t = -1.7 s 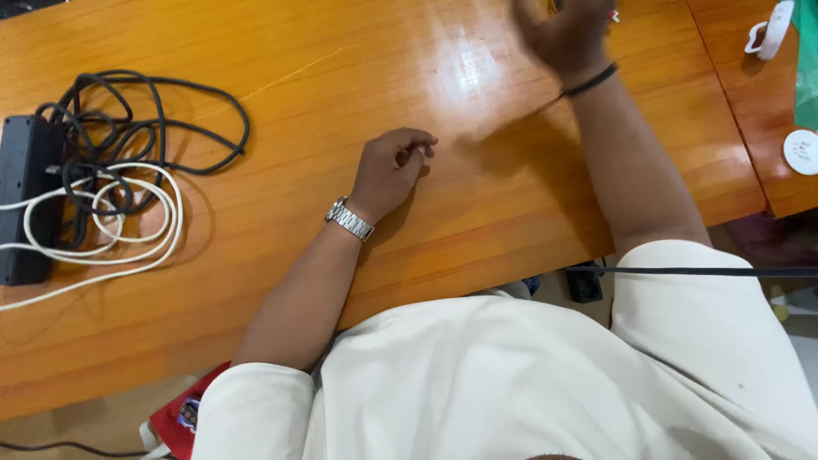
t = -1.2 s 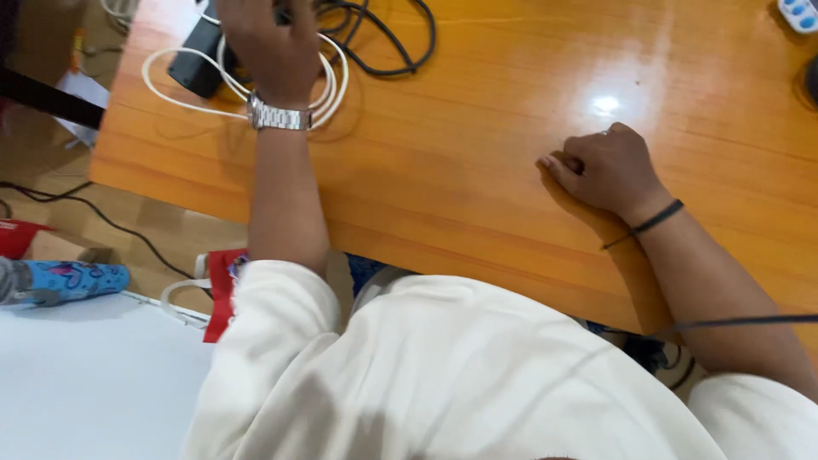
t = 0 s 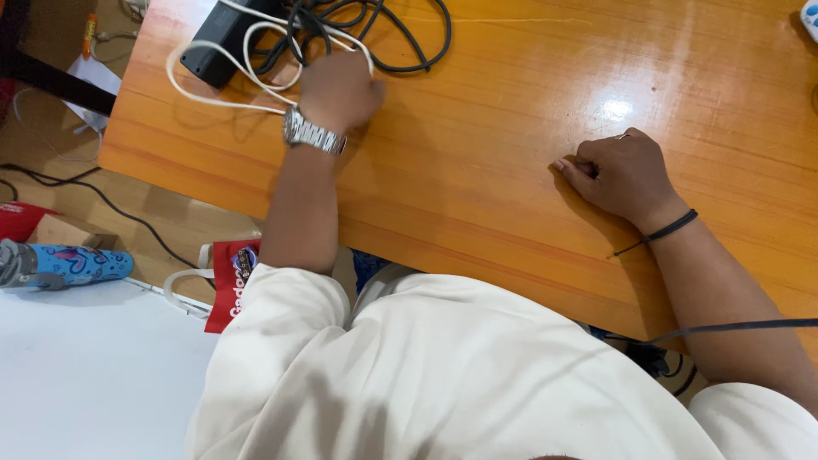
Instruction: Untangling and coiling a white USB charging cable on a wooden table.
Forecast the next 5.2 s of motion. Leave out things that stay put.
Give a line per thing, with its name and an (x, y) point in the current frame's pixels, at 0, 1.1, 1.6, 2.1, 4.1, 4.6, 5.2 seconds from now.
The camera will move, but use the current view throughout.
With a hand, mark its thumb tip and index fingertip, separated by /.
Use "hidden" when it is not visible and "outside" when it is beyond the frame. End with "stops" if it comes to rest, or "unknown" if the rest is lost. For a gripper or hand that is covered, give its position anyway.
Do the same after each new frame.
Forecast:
white USB cable: (275, 61) (502, 153) (550, 157) (559, 176) (547, 180) (547, 175) (558, 186)
left hand: (374, 88)/(357, 88) (577, 212)/(622, 177) (569, 218)/(600, 194) (564, 232)/(603, 205) (566, 235)/(601, 207) (565, 233)/(600, 203) (569, 234)/(591, 204)
right hand: (559, 163)/(589, 178) (655, 106)/(664, 87) unknown

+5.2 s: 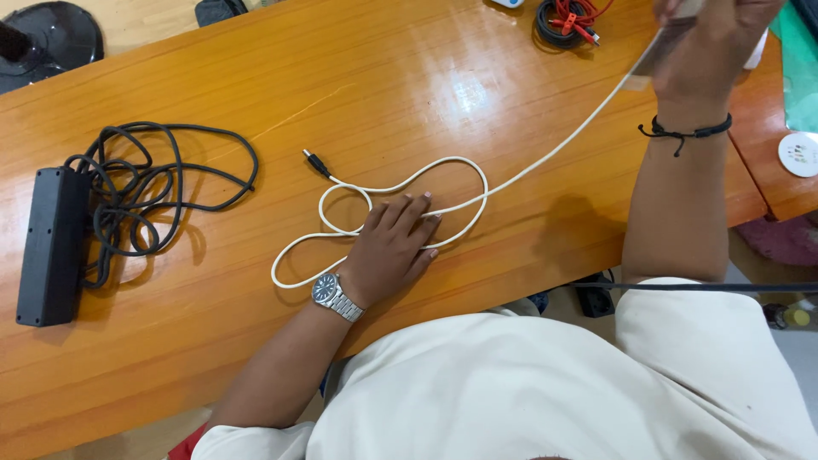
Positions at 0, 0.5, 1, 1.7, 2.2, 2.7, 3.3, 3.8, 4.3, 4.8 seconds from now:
white USB cable: (415, 211) (336, 159) (304, 182) (324, 180) (334, 172) (248, 200) (282, 185) (283, 186) (298, 175) (323, 172)
left hand: (433, 250)/(434, 218) (298, 189)/(301, 179) (384, 221)/(376, 186) (346, 215)/(351, 230) (201, 195)/(238, 209) (17, 277)/outside (396, 210)/(396, 199) (381, 200)/(390, 209) (386, 204)/(388, 191) (378, 201)/(378, 186)
right hand: outside (540, 39)/(531, 52) (420, 197)/(406, 206) (451, 157)/(460, 145) (456, 125)/(466, 109) (413, 171)/(409, 137) (393, 175)/(383, 185) (393, 191)/(387, 183) (397, 175)/(388, 168) (393, 184)/(385, 181)

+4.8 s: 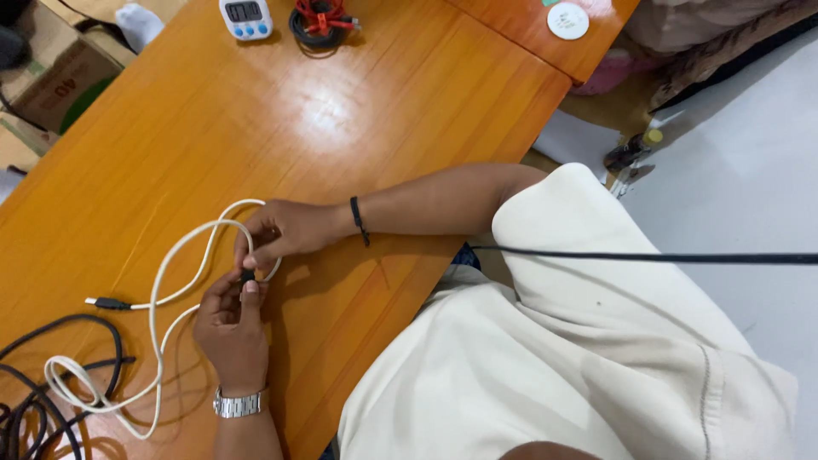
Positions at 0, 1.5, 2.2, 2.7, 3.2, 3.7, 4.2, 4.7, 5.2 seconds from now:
white USB cable: (173, 300) (168, 311) (146, 321) (176, 282) (133, 320) (150, 327) (155, 304) (158, 305) (178, 291)
left hand: (250, 286)/(242, 273) (269, 288)/(263, 277) (252, 289)/(257, 280) (287, 261)/(290, 271) (216, 305)/(201, 293) (225, 321)/(206, 320) (88, 362)/(68, 398) (26, 389)/(23, 394) (118, 348)/(103, 362)
right hand: (251, 265)/(244, 265) (241, 267)/(228, 283) (243, 287)/(209, 287) (276, 250)/(244, 241) (249, 294)/(228, 301) (259, 302)/(269, 285) (234, 151)/(263, 151) (246, 143)/(279, 146) (245, 141)/(276, 144)

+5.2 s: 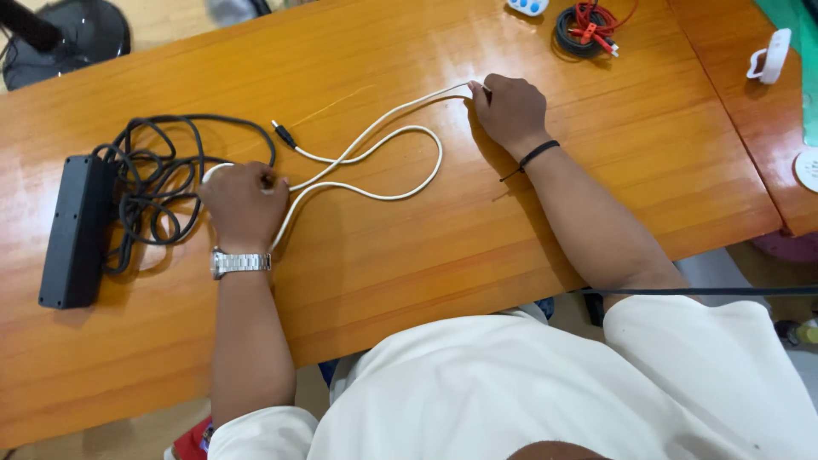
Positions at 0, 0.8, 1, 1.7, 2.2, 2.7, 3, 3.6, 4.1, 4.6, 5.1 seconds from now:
white USB cable: (345, 164) (341, 168) (343, 174) (337, 173) stops
left hand: (282, 175)/(267, 177) (350, 184)/(335, 151) (345, 183)/(333, 178) (345, 178)/(333, 179) (350, 183)/(335, 182) stops

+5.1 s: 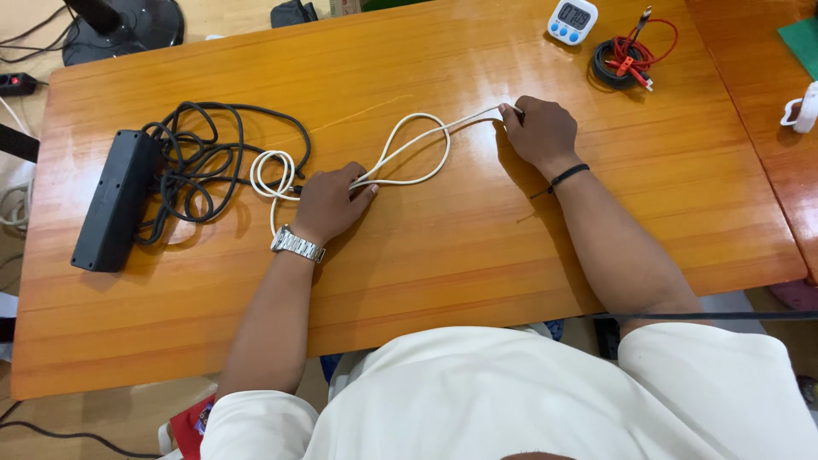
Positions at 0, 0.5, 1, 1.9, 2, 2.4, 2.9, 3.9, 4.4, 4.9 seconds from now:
white USB cable: (364, 175) (364, 174) (363, 175) (282, 147) (278, 148) (276, 158) stops
left hand: (377, 186)/(362, 183) (376, 187)/(362, 184) (376, 186)/(361, 181) (317, 157)/(295, 100) (355, 170)/(359, 120) (414, 211)/(423, 164) (422, 216)/(425, 166) (421, 215)/(421, 195) stops
right hand: (503, 108)/(517, 124) (502, 107)/(517, 123) (503, 107)/(519, 125) (438, 182)/(434, 185) (438, 180)/(433, 180) (431, 202)/(426, 197) (422, 214)/(426, 200) stops

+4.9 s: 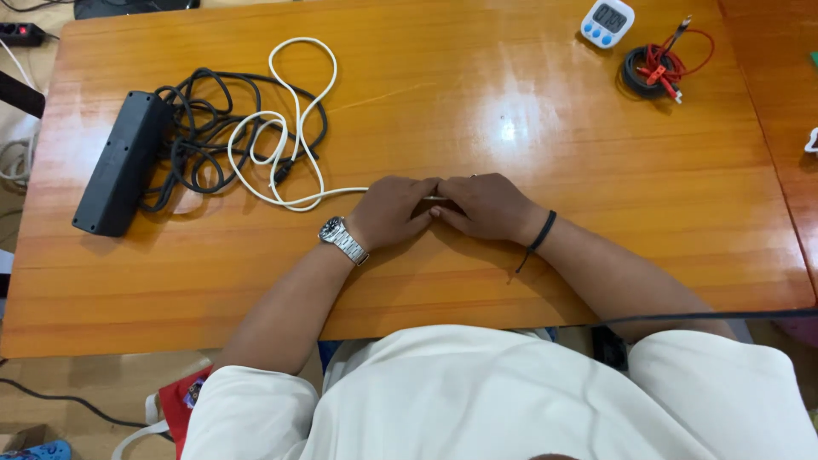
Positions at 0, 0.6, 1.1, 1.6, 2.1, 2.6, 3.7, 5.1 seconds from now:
white USB cable: (298, 141) (300, 137) (299, 140) (298, 138) (298, 136) (301, 137) (322, 98) (351, 137)
left hand: (436, 211)/(437, 188) (438, 208)/(440, 188) (436, 211)/(439, 189) (436, 210)/(438, 189) (436, 209)/(438, 189) (411, 187)/(412, 164) (202, 99)/(208, 100) (419, 175)/(419, 130)
right hand: (436, 212)/(442, 198) (437, 211)/(442, 198) (437, 212)/(443, 198) (436, 212)/(443, 198) (437, 211)/(442, 196) (444, 202)/(454, 195) (645, 54)/(654, 75) (448, 200)/(450, 188)

